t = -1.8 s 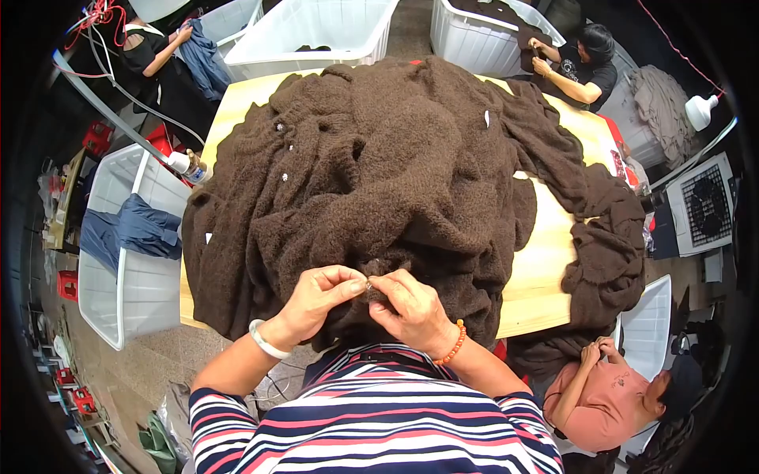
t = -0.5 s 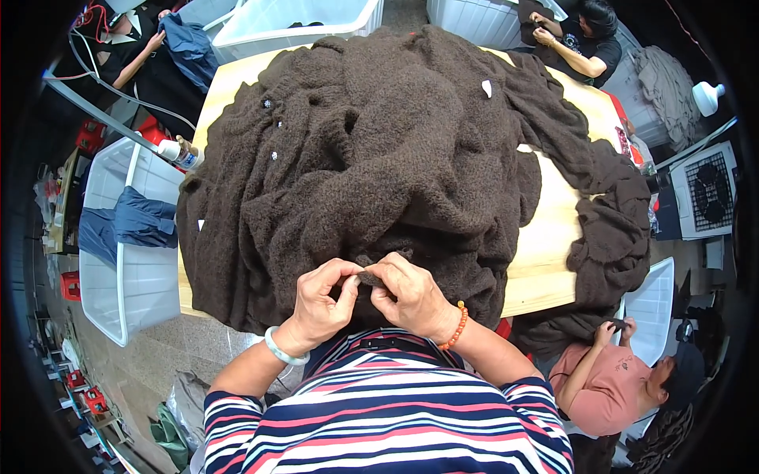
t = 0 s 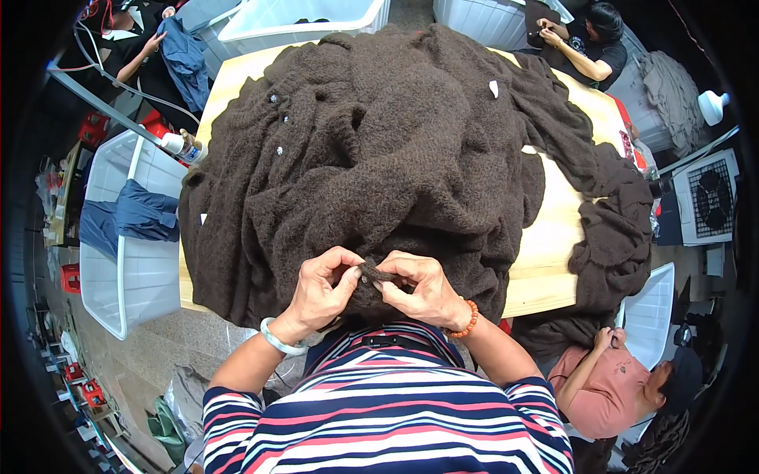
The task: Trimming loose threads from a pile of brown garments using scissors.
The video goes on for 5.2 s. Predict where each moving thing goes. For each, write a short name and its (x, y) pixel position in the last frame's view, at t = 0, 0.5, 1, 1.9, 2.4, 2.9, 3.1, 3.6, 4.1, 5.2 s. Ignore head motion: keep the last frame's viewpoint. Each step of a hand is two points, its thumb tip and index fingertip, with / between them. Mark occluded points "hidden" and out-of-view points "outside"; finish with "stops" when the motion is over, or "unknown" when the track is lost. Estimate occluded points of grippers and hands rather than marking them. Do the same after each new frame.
brown knit cardigan with buttons: (379, 213) (382, 211) (381, 211) (374, 214) (380, 214) (365, 200) (367, 199) (360, 193) (372, 202) (386, 223)
left hand: (358, 271)/(360, 267) (358, 269)/(355, 267) (354, 267)/(356, 262) (352, 282)/(348, 275) (357, 279)/(354, 272) (368, 274)/(363, 270) (372, 277)/(364, 271) (369, 274)/(362, 265) (368, 283)/(364, 277) (353, 309)/(347, 262)
right hand: (384, 285)/(376, 276) (376, 284)/(375, 265) (378, 276)/(367, 258) (367, 277)/(358, 269) (368, 276)/(362, 266) (377, 272)/(375, 261) (379, 274)/(376, 262) (377, 273)/(376, 263) (381, 271)/(376, 268) (397, 268)/(391, 230)

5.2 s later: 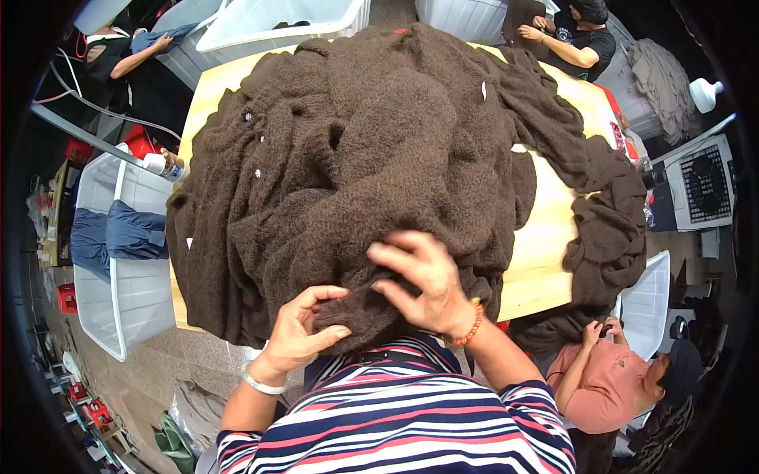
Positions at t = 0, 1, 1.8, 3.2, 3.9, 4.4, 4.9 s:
brown knit cardigan with buttons: (374, 243) (361, 216) (379, 221) (379, 217) (379, 220) (392, 211) (391, 211)
left hand: (345, 333)/(337, 284) (256, 230)/(254, 203) (300, 266)/(277, 218) (354, 277)/(357, 262) (331, 262)/(333, 241) (359, 251)/(351, 243) (357, 255)/(357, 256)
right hand: (387, 287)/(379, 252) (426, 255)/(442, 217) (445, 189)/(441, 163) (377, 282)/(363, 269) (383, 280)/(374, 268) (371, 289)/(363, 273) (371, 280)/(364, 264)

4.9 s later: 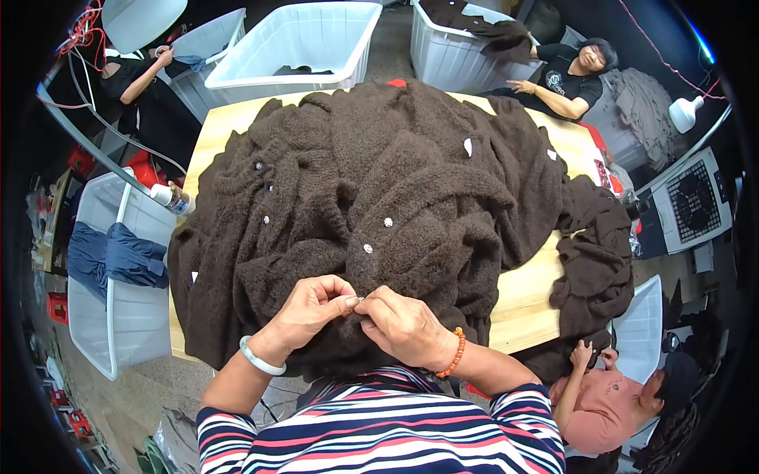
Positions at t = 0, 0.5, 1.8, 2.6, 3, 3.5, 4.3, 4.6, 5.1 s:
brown knit cardigan with buttons: (385, 261) (386, 264) (396, 259) (388, 267) (389, 266) (396, 253) (394, 261) (399, 247) (404, 236)
left hand: (355, 299)/(355, 300) (356, 301)/(360, 302) (350, 309)/(355, 302) (355, 318)/(352, 314) (360, 326)/(354, 319) (400, 323)/(399, 291) (386, 334)/(389, 323) (347, 278)/(348, 269) (367, 294)/(363, 289)
right hand: (368, 321)/(362, 307) (373, 316)/(366, 295) (378, 308)/(367, 293) (381, 317)/(372, 314) (363, 314)/(368, 317) (405, 310)/(399, 302) (409, 324)/(405, 313) (403, 314)/(398, 305) (390, 322)/(382, 309)

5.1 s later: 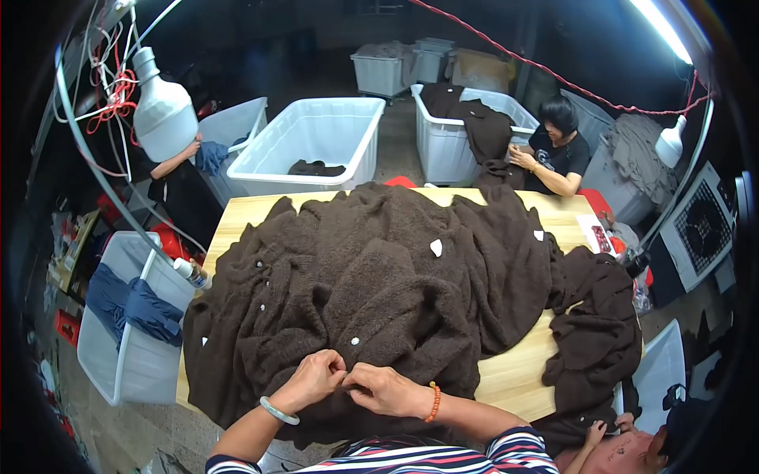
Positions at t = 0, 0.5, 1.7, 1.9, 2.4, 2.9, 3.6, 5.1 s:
brown knit cardigan with buttons: (374, 326) (366, 332) (382, 332) (379, 337) (378, 339) (379, 342) stops
left hand: (342, 372)/(339, 368) (351, 370)/(358, 369) (346, 380)/(349, 377) (346, 385)/(345, 381) (350, 384)/(350, 382) (349, 390)/(349, 388) (355, 391)/(353, 388) (341, 386)/(338, 368)
right hand: (353, 394)/(347, 384) (364, 378)/(363, 366) (367, 386)/(365, 380) (358, 390)/(362, 389) (361, 383)/(358, 386) (357, 385)/(354, 390) (362, 384)/(359, 391) (388, 390)/(389, 385)

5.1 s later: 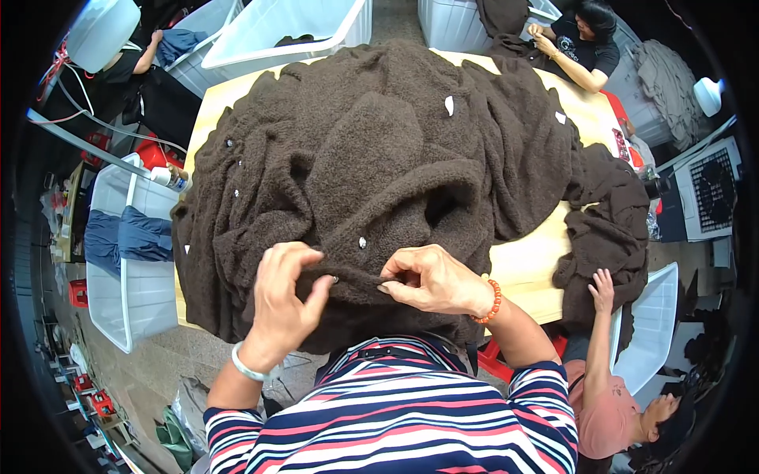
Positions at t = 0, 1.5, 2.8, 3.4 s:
brown knit cardigan with buttons: (379, 231) (401, 227) (367, 237) (369, 241)
left hand: (332, 285)/(326, 262) (350, 254)/(344, 249) (371, 279)/(371, 271) (372, 278)/(372, 270)
right hand: (390, 288)/(391, 280) (363, 281)/(363, 268) (392, 285)/(385, 270) (396, 281)/(387, 272)

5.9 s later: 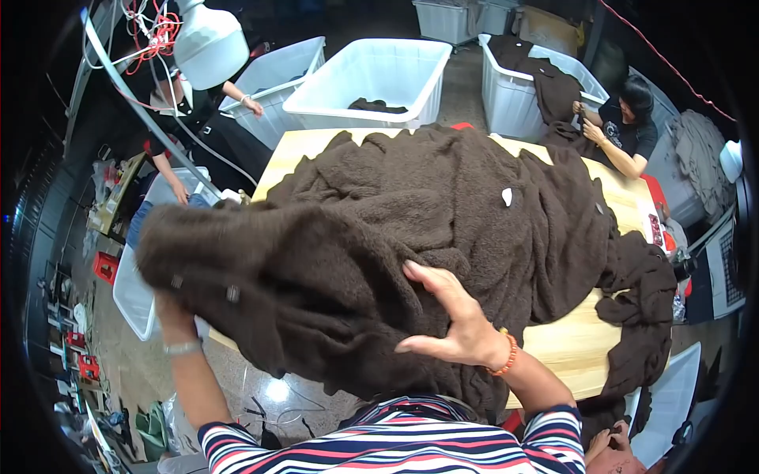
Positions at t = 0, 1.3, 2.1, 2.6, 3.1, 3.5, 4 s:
brown knit cardigan with buttons: (314, 290) (168, 338) (278, 331) (319, 124) hidden hidden hidden
brown knit cardigan with buttons: hidden hidden hidden (397, 363) (397, 363) (384, 365) (418, 238)
left hand: (193, 267)/(176, 236) (214, 371)/(202, 362) (257, 245)/(259, 227) (275, 46)/(283, 43) (314, 348)/(315, 330) (352, 360)/(336, 330) (300, 202)/(300, 185)
right hand: (402, 344)/(413, 270) (210, 371)/(189, 302) (264, 297)/(274, 293) (439, 279)/(429, 274) (435, 388)/(439, 356) (429, 391)/(423, 352) (555, 211)/(546, 183)

